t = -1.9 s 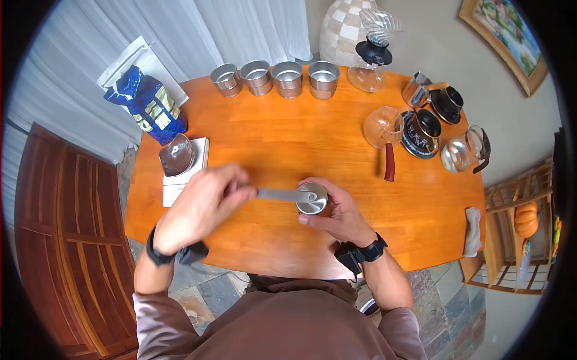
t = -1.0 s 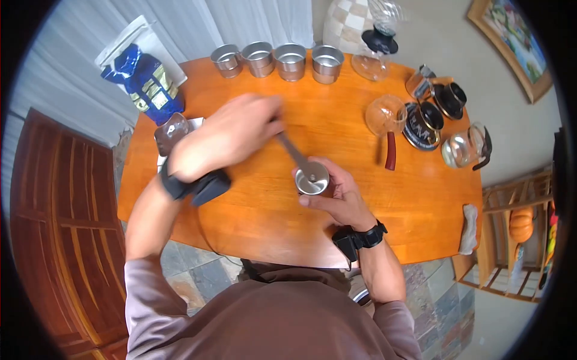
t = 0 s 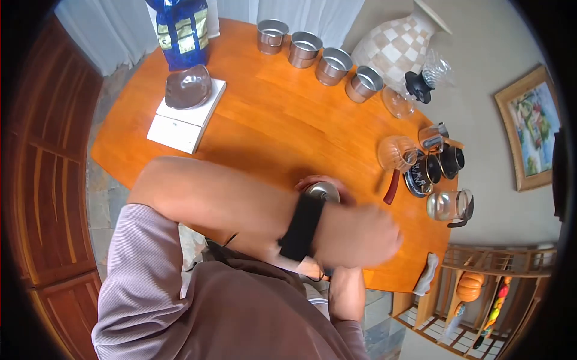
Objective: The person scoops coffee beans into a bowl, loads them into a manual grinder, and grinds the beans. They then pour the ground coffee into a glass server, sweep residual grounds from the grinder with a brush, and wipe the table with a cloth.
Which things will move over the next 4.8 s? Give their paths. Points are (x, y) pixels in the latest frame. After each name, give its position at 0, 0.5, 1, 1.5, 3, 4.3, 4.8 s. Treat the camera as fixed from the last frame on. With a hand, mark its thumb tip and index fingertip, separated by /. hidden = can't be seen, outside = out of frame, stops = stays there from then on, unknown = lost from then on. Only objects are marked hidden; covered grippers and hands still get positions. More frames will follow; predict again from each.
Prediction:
metal crank handle with wooden knob: (312, 187) (315, 165) (305, 223) (333, 189) (340, 166) (302, 193) (329, 221)
left hand: (365, 250)/(373, 237) (310, 135)/(305, 124) (274, 277)/(276, 266) (373, 174)/(370, 163) (361, 142)/(358, 126) (265, 201)/(264, 186) (338, 276)/(344, 270)
right hand: (301, 219)/(309, 188) (301, 220)/(306, 182) (303, 224)/(304, 185) (306, 221)/(309, 184) (316, 217)/(314, 181) (323, 224)/(321, 187) (311, 226)/(309, 190)

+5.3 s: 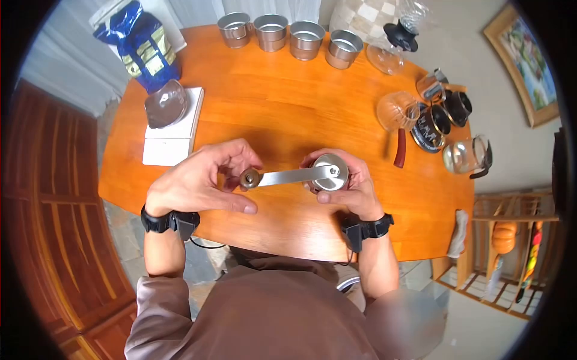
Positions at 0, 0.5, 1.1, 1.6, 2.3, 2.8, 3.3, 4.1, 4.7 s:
steel manual coffee grinder with brown grip: (328, 175) (337, 159) (332, 180) (332, 181) (342, 184) (344, 189) (342, 168) stops
metal crank handle with wooden knob: (287, 177) (313, 144) (311, 161) (296, 155) (376, 197) (303, 159) (337, 200) (335, 206) (376, 186)
left hand: (259, 200)/(250, 173) (345, 191)/(344, 146) (346, 203)/(344, 176) (342, 199)/(335, 192) (351, 204)/(343, 182) (345, 203)/(344, 190) (347, 182)/(343, 167) (347, 183)/(345, 169) (348, 183)/(339, 168)
right hand: (317, 200)/(310, 159) (331, 174)/(336, 132) (328, 167)/(319, 99) (268, 131)/(275, 134) (401, 222)/(404, 210) (289, 123)/(289, 112) (342, 260)/(341, 248) (334, 267)/(330, 253) (397, 222)/(399, 216)

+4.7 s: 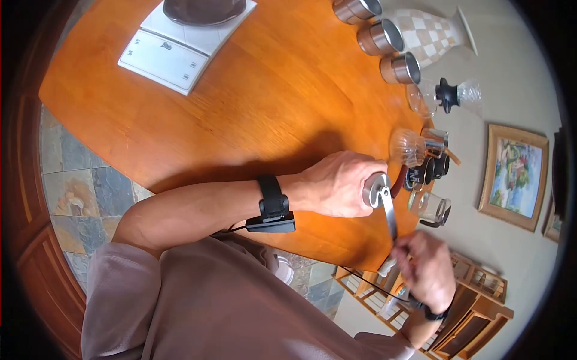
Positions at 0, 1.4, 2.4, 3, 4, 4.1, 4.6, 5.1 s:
steel manual coffee grinder with brown grip: (372, 189) (373, 191) (372, 180) (366, 179) (365, 165) (366, 168) (364, 171) (361, 173)
metal crank handle with wooden knob: (390, 215) (389, 215) hidden (388, 199) (398, 173) (398, 175) (399, 167) (401, 163)
left hand: (372, 202)/(372, 187) (370, 204)/(373, 186) (368, 201)/(372, 184) (369, 201)/(372, 172) (340, 183)/(362, 147) (340, 184)/(364, 147) (346, 199)/(353, 162) (351, 194)/(360, 167)
right hand: (397, 251)/(402, 248) (391, 247)/(400, 235) (329, 245)/(341, 232) (394, 238)/(398, 224) (348, 180)/(362, 152) (351, 184)/(365, 154) (360, 184)/(359, 153) (391, 180)/(367, 148)

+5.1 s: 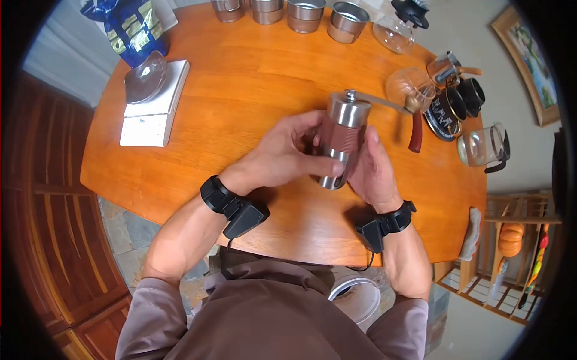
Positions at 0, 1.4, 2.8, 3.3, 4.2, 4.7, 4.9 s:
steel manual coffee grinder with brown grip: (341, 139) (310, 179) (341, 158) (352, 165) (376, 179) (371, 192) (369, 197)
metal crank handle with wooden knob: (381, 102) (332, 108) (278, 128) (288, 130) (315, 135) (306, 153) (302, 160)
left hand: (339, 169)/(341, 136) (316, 133)/(315, 132) (244, 131)/(232, 133) (388, 267)/(411, 228) (268, 140)/(238, 136) (398, 298)/(369, 257) (251, 171)/(234, 156)
right hand: (372, 125)/(330, 111) (298, 209)/(292, 155) (325, 170)/(320, 139) (324, 163)/(315, 137) (361, 202)/(346, 143) (355, 193)/(357, 128) (352, 239)/(335, 164)

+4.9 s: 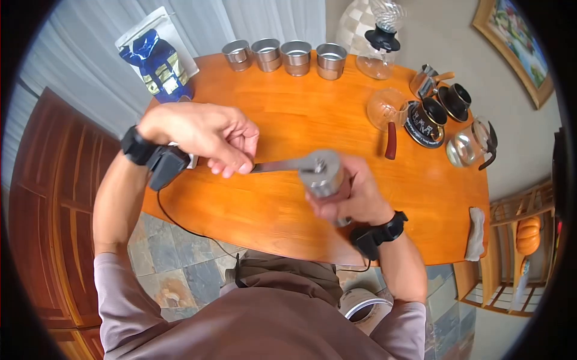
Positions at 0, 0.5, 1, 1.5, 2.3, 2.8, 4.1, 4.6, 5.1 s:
steel manual coffee grinder with brown grip: (330, 186) (337, 167) (344, 161) (323, 183) (330, 175) (336, 165) (321, 206) (315, 173) (323, 176)
metal crank handle with wooden knob: (283, 166) (302, 160) (304, 132) (326, 140) (304, 135) (297, 145) (297, 193) (283, 183) (284, 158)
left hand: (248, 172)/(239, 165) (269, 200)/(272, 184) (269, 136)/(262, 134) (331, 110)/(319, 101) (286, 129)/(273, 127) (265, 156)/(253, 148) (331, 178)/(333, 160) (313, 266)/(320, 243) (269, 142)/(254, 165)
right hand: (319, 218)/(304, 166) (322, 177)/(315, 149) (323, 173)/(327, 139) (300, 210)/(301, 171) (311, 196)/(311, 157) (318, 176)/(321, 143) (307, 234)/(304, 192) (308, 204)/(312, 168) (303, 184)/(311, 155)

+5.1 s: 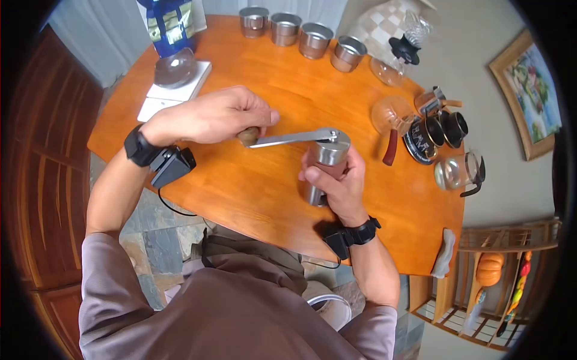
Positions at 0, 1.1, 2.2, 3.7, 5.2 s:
steel manual coffee grinder with brown grip: (325, 166) (325, 152) (306, 122) (289, 111) (286, 110)
metal crank handle with wooden knob: (290, 139) (332, 104) (297, 87) (271, 105) (218, 112)
left hand: (280, 117)/(255, 139) (315, 175)/(312, 151) (311, 153)/(305, 127) (272, 111)/(261, 106) (216, 123)/(207, 117)
right hand: (304, 171)/(316, 142) (319, 157)/(331, 117) (288, 115)/(300, 91) (268, 121)/(281, 93) (266, 123)/(279, 94)

